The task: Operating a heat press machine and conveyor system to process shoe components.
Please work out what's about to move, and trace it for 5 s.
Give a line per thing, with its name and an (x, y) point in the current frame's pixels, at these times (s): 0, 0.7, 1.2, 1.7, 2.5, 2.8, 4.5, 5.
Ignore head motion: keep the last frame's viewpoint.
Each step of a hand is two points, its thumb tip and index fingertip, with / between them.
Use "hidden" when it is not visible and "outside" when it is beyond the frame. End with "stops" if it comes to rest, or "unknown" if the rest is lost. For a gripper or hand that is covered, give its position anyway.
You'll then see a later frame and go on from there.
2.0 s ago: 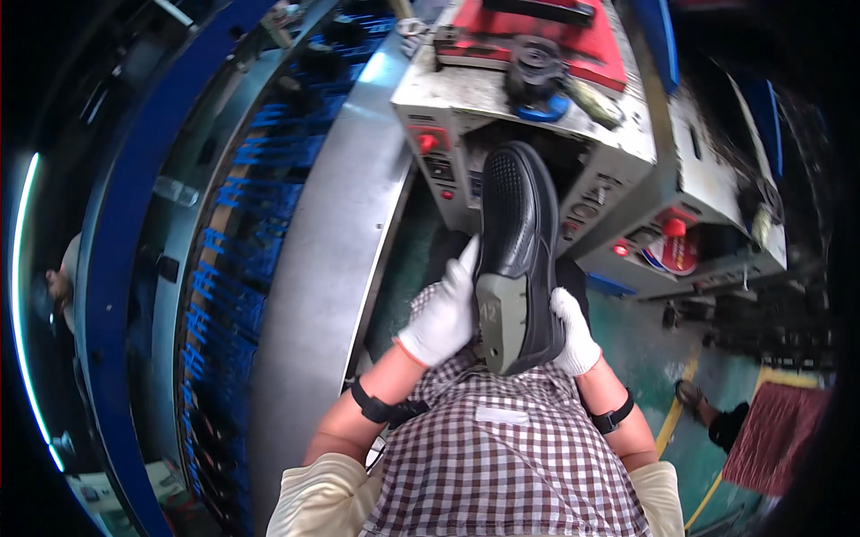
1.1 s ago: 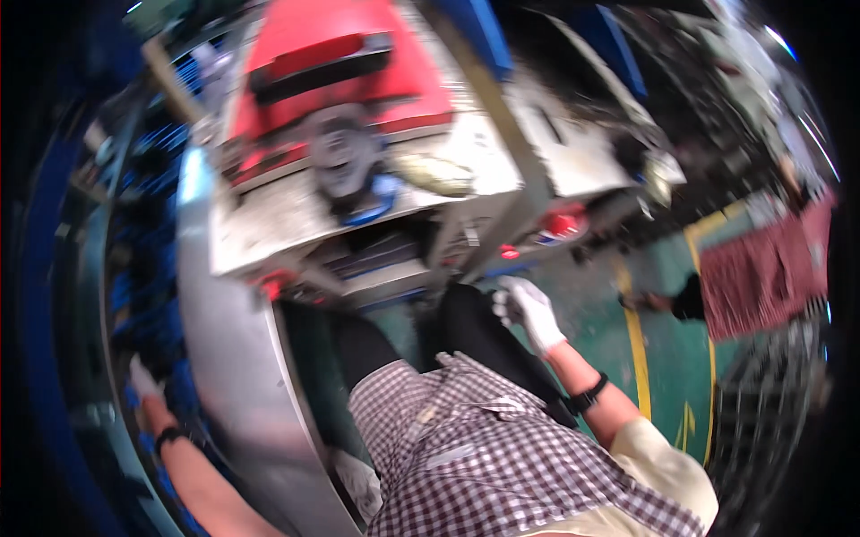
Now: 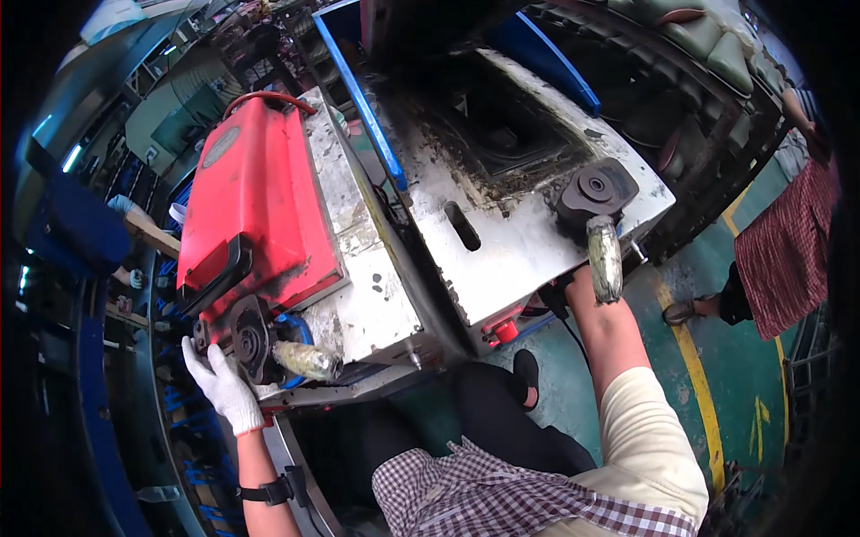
left hand: (199, 357)/(176, 350) (215, 344)/(182, 340) (204, 442)/(191, 462) (205, 437)/(190, 451) (267, 500)/(248, 493) (264, 500)/(248, 493) outside outside
right hand: (564, 234)/(561, 229) (539, 272)/(536, 266) (561, 373)/(557, 368) (495, 395)/(490, 388) (439, 419)/(436, 410) (439, 413)/(433, 407) (437, 411)/(431, 406) (420, 424)/(417, 417)

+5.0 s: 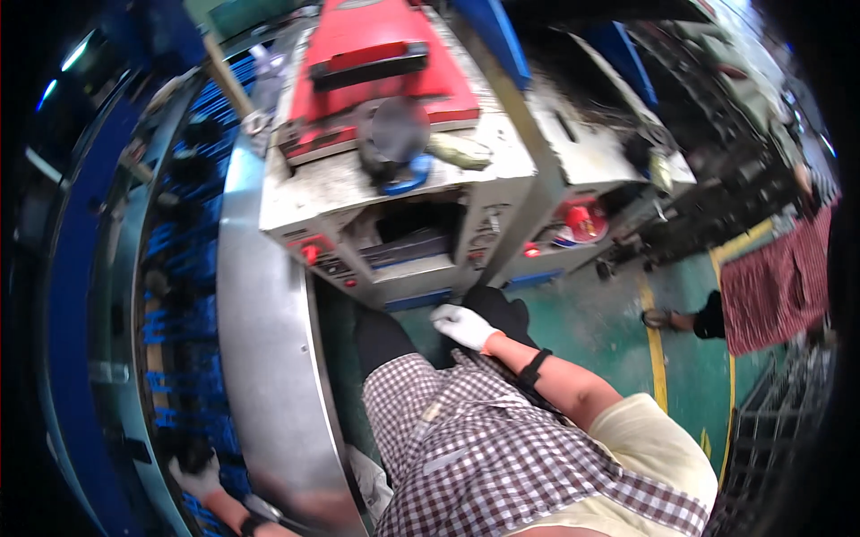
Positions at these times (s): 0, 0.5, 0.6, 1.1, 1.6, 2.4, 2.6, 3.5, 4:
black shoe on green last: (192, 454) (398, 271) (556, 189) (595, 69) (593, 85) hidden hidden hidden hidden
red press lid with black handle: outside outside outside outside (614, 11) (579, 63) (579, 61) (584, 54) (584, 54)
left hand: (169, 456)/(177, 444) (359, 403)/(356, 367) (532, 338)/(444, 228) outside outside (571, 107)/(572, 71) (573, 107)/(571, 70) (401, 83)/(382, 79) (396, 70)/(383, 64)
right hand: (436, 324)/(432, 320) (475, 396)/(460, 254) (605, 308)/(598, 188) (594, 51)/(596, 38) (574, 66)/(579, 53) (657, 192)/(658, 179) (685, 151)/(688, 136) (635, 81)/(635, 84) (636, 79)/(636, 80)

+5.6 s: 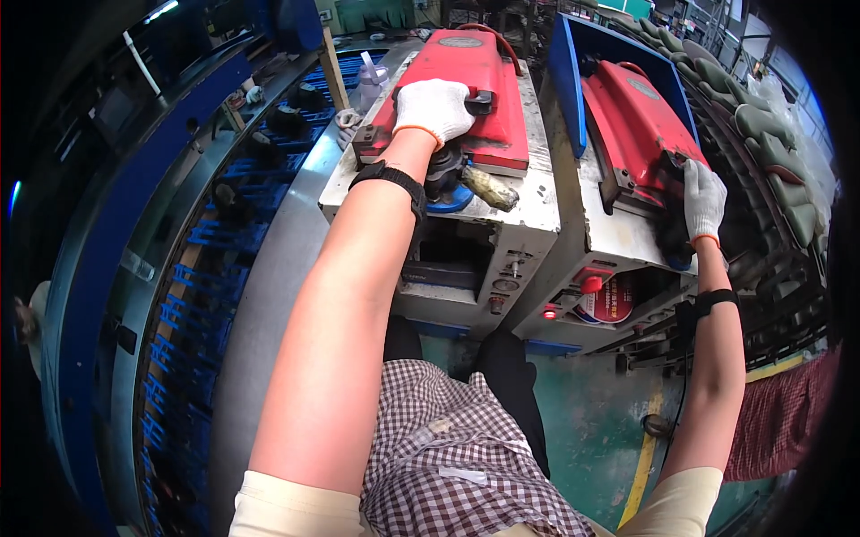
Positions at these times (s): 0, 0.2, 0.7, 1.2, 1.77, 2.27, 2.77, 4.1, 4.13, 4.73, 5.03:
cam latch with taped handle: (466, 175) (466, 175) (466, 175) (466, 175) (466, 175) (466, 175) (466, 175) (466, 175) (466, 175) (424, 174) (415, 178)
left hand: (466, 112)/(458, 102) (465, 112)/(459, 103) (467, 112)/(459, 102) (465, 110)/(459, 99) (467, 109)/(459, 100) (466, 109)/(460, 99) (467, 110)/(461, 100) (466, 111)/(458, 102) (468, 111)/(460, 102) (477, 127)/(471, 108) (451, 108)/(459, 92)
right hand: (689, 163)/(690, 166) (688, 164)/(690, 165) (688, 163)/(692, 163) (689, 161)/(692, 162) (689, 161)/(692, 162) (689, 161)/(691, 163) (689, 161)/(692, 163) (689, 162)/(692, 163) (690, 162)/(693, 164) (395, 229)/(398, 182) (397, 220)/(382, 196)

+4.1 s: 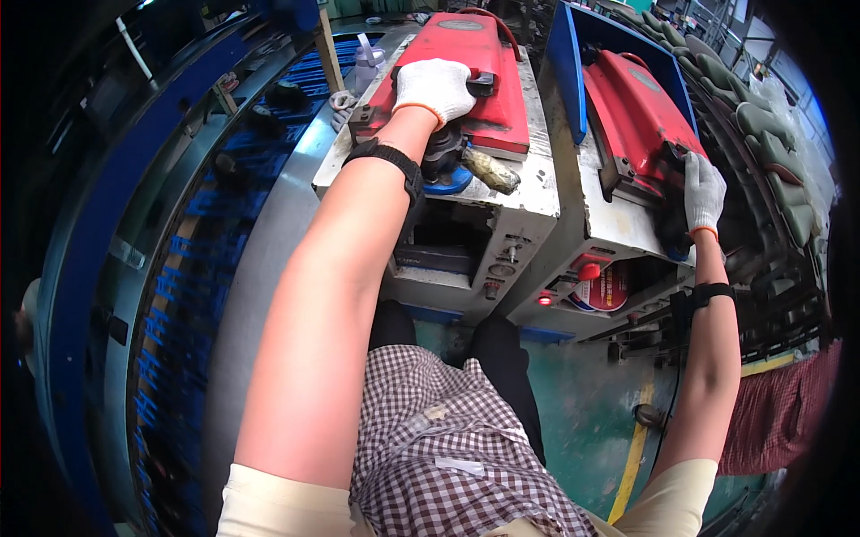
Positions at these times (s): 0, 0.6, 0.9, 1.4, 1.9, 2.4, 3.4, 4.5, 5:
black shoe on green last: hidden hidden hidden (449, 91) (470, 87) (270, 192) hidden hidden hidden
black shoe on green last: hidden hidden hidden hidden hidden hidden hidden (236, 225) (444, 77)
red press lid with black handle: (454, 79) (451, 73) (449, 69) outside outside stops
cam latch with taped handle: (465, 157) (424, 158) (413, 164) (417, 159) stops
left hand: (466, 94)/(457, 85) (476, 110)/(469, 91) (450, 90)/(457, 74) outside (362, 91)/(362, 66) (238, 184)/(258, 168) (153, 300)/(154, 307) (188, 248)/(226, 205) outside
right hand: (689, 154)/(691, 156) (391, 212)/(394, 164) (394, 203)/(378, 178) (436, 68)/(474, 47) (493, 60)/(478, 69) (441, 121)/(433, 89) (491, 154)/(491, 133) (317, 240)/(314, 158) (454, 44)/(452, 57)

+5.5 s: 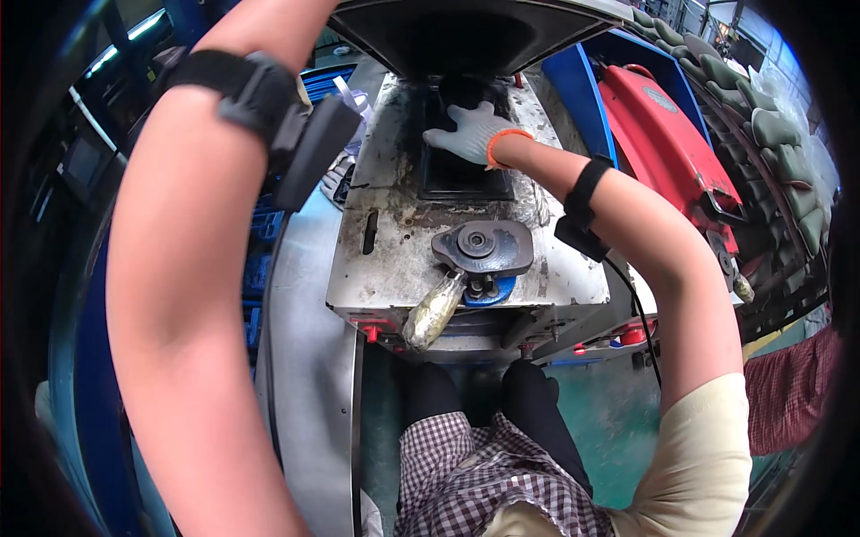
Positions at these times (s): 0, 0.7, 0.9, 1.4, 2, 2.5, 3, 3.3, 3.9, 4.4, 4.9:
black shoe on green last: hidden hidden hidden hidden hidden (668, 170) (707, 181) (717, 256) (563, 431) (461, 399) (320, 412)
red press lid with black handle: (470, 27) (474, 130) (470, 135) (471, 128) (463, 133) stops
red press lid with black handle: (665, 148) (665, 148) (665, 148) (665, 148) (666, 151) (730, 104) (724, 86) (688, 74) stops
cam latch with taped handle: (457, 275) (457, 275) (457, 274) (513, 264) stops
cam latch with taped handle: (735, 275) (735, 275) (735, 275) (735, 275) (719, 283) stops
left hand: outside (527, 152)/(493, 171) (520, 177)/(486, 191) (492, 163)/(472, 157) (671, 252)/(687, 210) (735, 116)/(740, 82) (728, 97)/(717, 47) (672, 184)/(664, 180) (567, 453)/(542, 336) (380, 399)/(393, 352) (300, 431)/(305, 396)
right hand: (427, 137)/(457, 114) (463, 334)/(426, 319) (452, 304)/(402, 293) (671, 300)/(661, 265) (714, 311)/(717, 290) (668, 197)/(681, 164) (729, 167)/(709, 184) (757, 279)/(721, 250) (600, 429)/(553, 391) (541, 375)/(473, 406) (469, 408)/(446, 367)

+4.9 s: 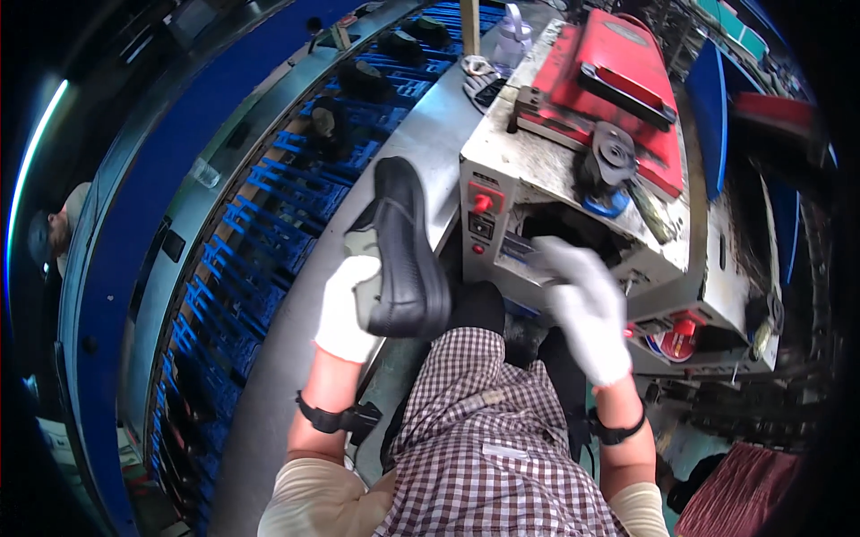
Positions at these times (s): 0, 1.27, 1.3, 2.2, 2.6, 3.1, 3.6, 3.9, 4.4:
black shoe on green last: (400, 252) (304, 150) stops
left hand: (371, 261)/(391, 233) (381, 232)/(370, 206) (380, 232)/(370, 206) (376, 229)/(370, 209) (375, 229)/(368, 210) (375, 230)/(368, 210) (376, 229)/(370, 211) (374, 232)/(368, 213) (219, 241)/(211, 268)
right hand: (560, 290)/(551, 247) (660, 237)/(663, 208) (660, 237)/(663, 208) (658, 233)/(663, 209) (659, 233)/(664, 210) (660, 235)/(665, 211) (659, 235)/(665, 212) (657, 235)/(663, 211) (673, 227)/(681, 218)

